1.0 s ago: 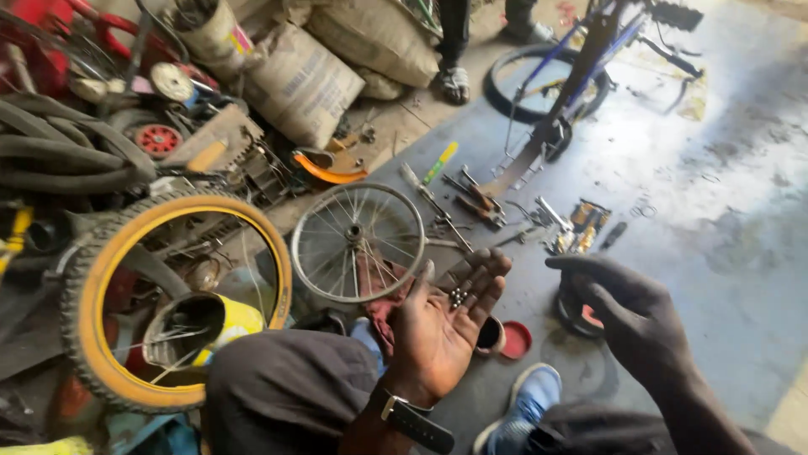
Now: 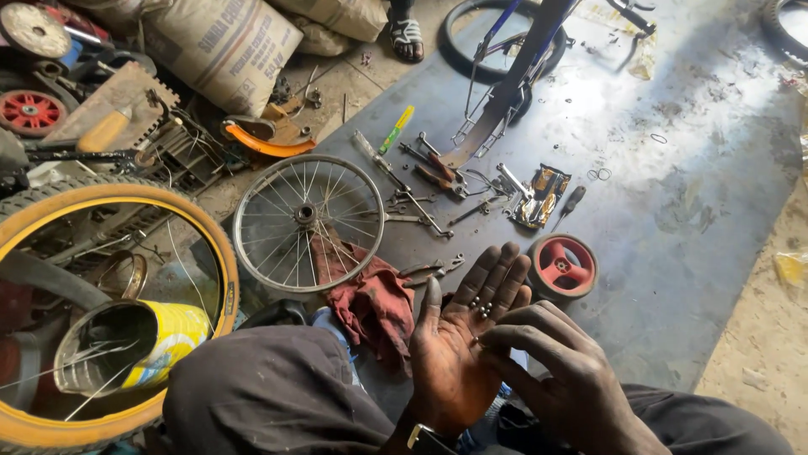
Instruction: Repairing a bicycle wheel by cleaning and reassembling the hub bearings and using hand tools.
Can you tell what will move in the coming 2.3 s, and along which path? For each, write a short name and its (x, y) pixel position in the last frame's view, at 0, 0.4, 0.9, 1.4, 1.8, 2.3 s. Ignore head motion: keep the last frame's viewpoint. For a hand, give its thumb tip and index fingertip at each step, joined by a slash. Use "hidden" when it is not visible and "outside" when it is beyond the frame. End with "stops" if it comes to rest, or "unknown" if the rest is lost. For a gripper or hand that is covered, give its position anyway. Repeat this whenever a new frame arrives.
right hand: (482, 358)/(482, 341) (502, 323)/(498, 303) (496, 327)/(491, 310) (497, 327)/(491, 306) (500, 326)/(494, 306) (502, 324)/(499, 305)

